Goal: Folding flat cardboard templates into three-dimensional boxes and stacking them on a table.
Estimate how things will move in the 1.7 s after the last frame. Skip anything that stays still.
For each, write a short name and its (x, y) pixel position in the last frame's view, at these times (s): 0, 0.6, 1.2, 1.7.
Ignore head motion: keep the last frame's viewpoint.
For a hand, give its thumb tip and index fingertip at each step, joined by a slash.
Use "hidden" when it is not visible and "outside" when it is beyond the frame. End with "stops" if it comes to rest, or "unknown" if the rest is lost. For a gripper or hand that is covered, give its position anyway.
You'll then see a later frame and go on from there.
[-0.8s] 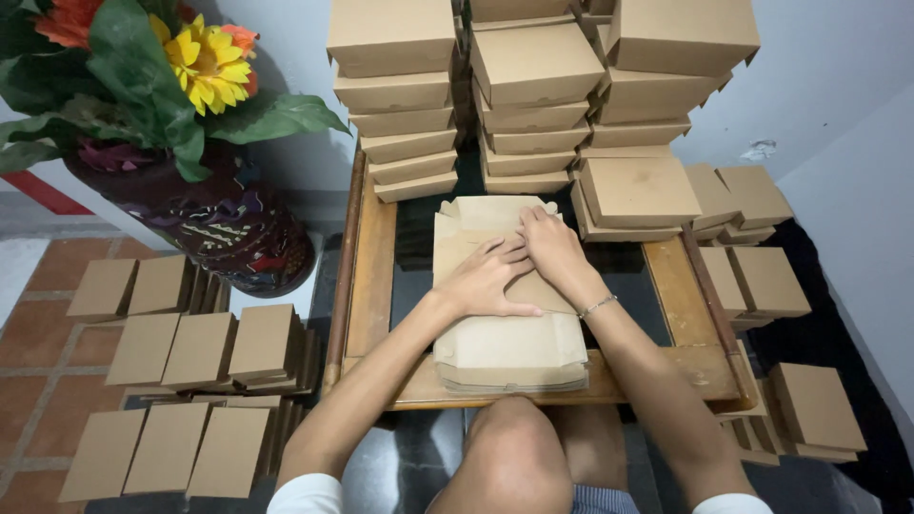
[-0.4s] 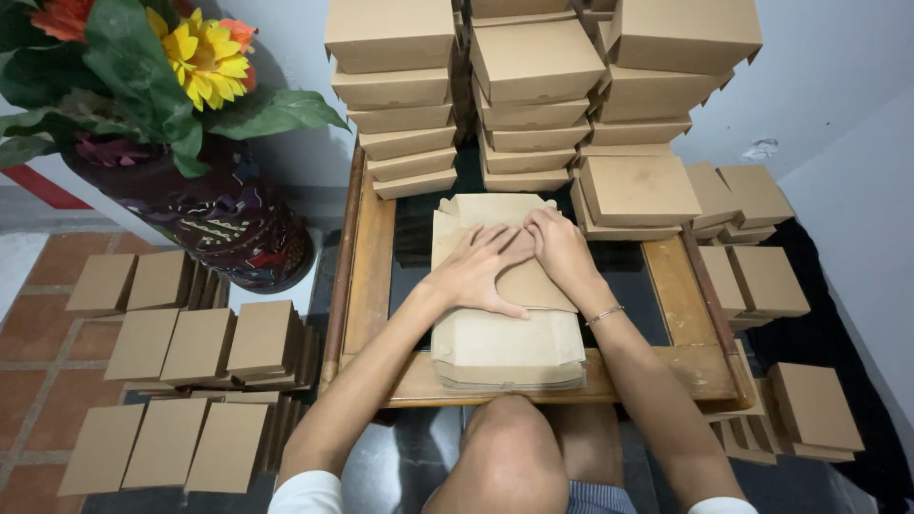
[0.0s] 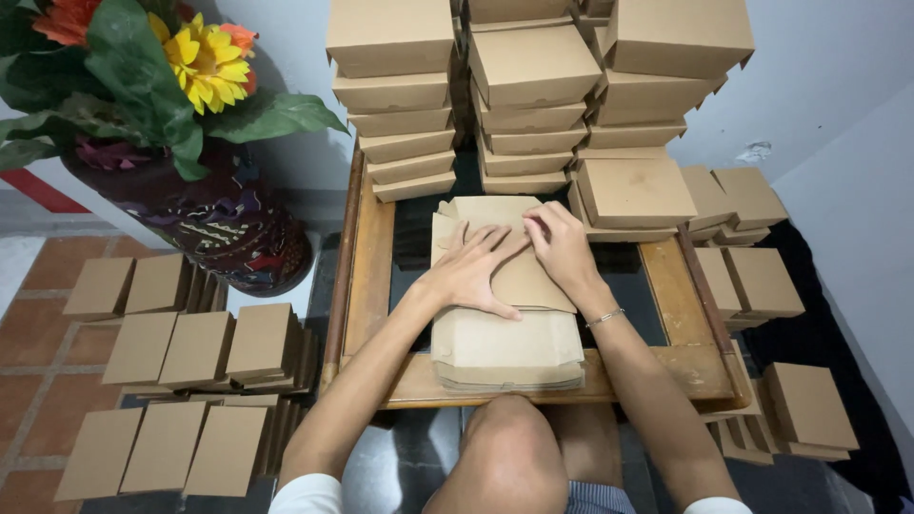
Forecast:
left hand: (522, 326)/(527, 243) (520, 314)/(527, 230) (519, 307)/(523, 222) (518, 301)/(521, 225)
right hand: (522, 219)/(522, 218) (549, 205)/(548, 205) (593, 206)/(581, 193) (601, 202)/(584, 188)

